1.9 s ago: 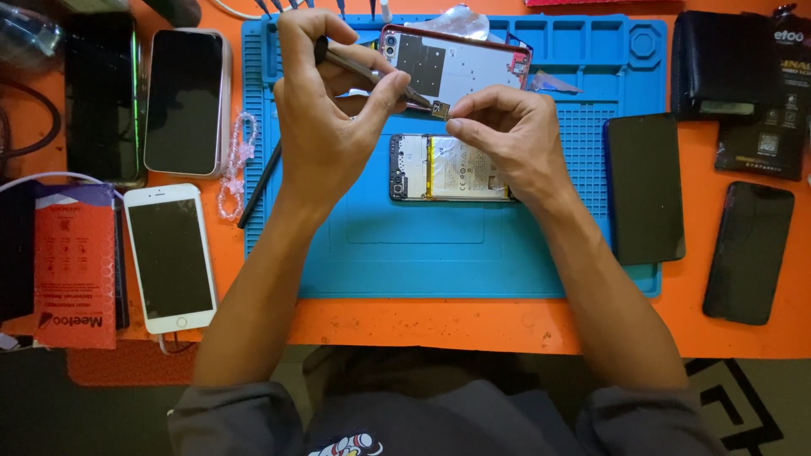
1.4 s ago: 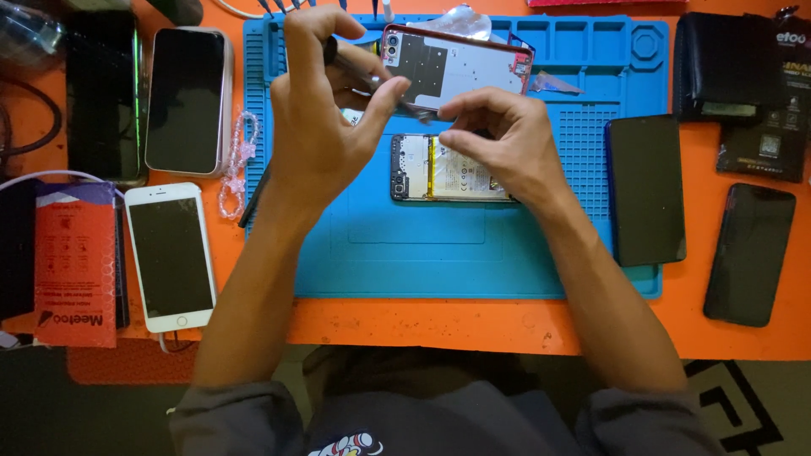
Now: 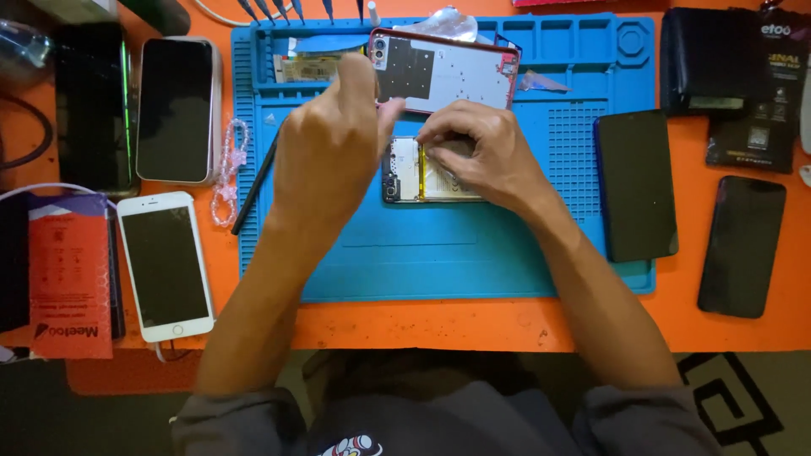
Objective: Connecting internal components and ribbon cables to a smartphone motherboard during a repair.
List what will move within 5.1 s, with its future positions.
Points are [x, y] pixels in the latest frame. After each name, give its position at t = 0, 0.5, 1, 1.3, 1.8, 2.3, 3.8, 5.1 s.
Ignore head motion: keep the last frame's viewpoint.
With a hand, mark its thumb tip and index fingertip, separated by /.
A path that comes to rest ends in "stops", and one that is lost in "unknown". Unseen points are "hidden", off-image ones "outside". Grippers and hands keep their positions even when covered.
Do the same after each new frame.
left hand: [411, 106]/[365, 93] [408, 110]/[375, 85] [398, 128]/[392, 105] [399, 124]/[395, 104] [370, 96]/[326, 67] [361, 102]/[311, 76] [362, 98]/[307, 61] [388, 121]/[355, 121]
right hand: [431, 146]/[421, 138] [480, 97]/[472, 92] [465, 96]/[474, 88] [469, 90]/[478, 91] [450, 110]/[442, 106] [434, 125]/[442, 83] [416, 148]/[418, 105] [407, 157]/[408, 134]

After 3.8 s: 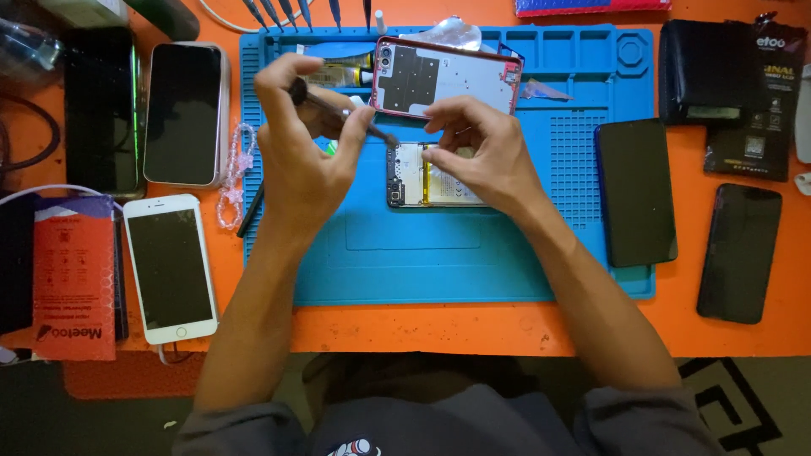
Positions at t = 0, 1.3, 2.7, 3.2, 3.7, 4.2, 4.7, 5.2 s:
silver precision screwdriver: [340, 115] hidden hidden [328, 108] [347, 113] [335, 115] [348, 137] [363, 140]
left hand: [370, 106]/[318, 70] [394, 128]/[363, 128] [385, 136]/[387, 116] [349, 105]/[295, 68] [371, 113]/[320, 74] [368, 114]/[312, 76] [373, 137]/[348, 102] [380, 142]/[372, 124]
right hand: [421, 154]/[424, 113] [412, 163]/[413, 141] [445, 132]/[452, 122] [439, 131]/[429, 110] [432, 139]/[444, 103] [436, 136]/[442, 107] [472, 102]/[478, 93] [476, 103]/[477, 95]

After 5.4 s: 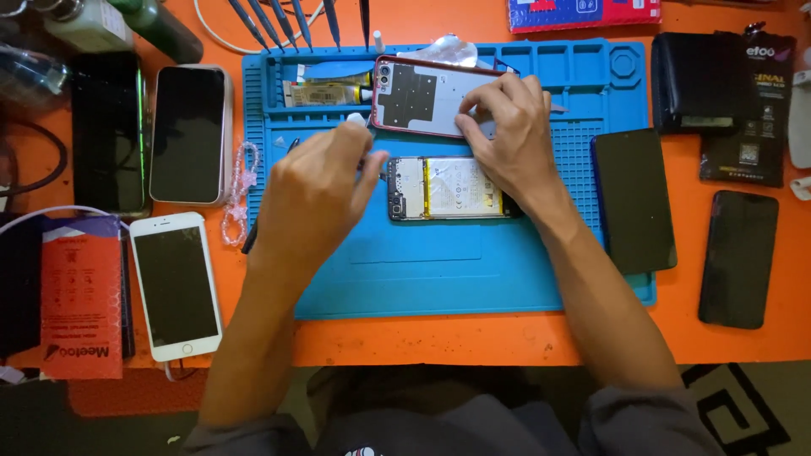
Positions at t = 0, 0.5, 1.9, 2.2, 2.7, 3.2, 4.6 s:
silver precision screwdriver: [364, 165] hidden hidden [371, 156] [356, 155] [351, 132] [353, 154]
left hand: [383, 153]/[364, 154] [393, 161]/[369, 143] [391, 157]/[386, 148] [377, 159]/[389, 141] [370, 159]/[369, 133] [374, 132]/[318, 98] [381, 154]/[349, 111]
right hand: [457, 115]/[464, 108] [445, 130]/[451, 131] [467, 118]/[470, 99] [464, 119]/[468, 101] [463, 121]/[454, 101] [438, 141]/[446, 100] [439, 146]/[443, 139]

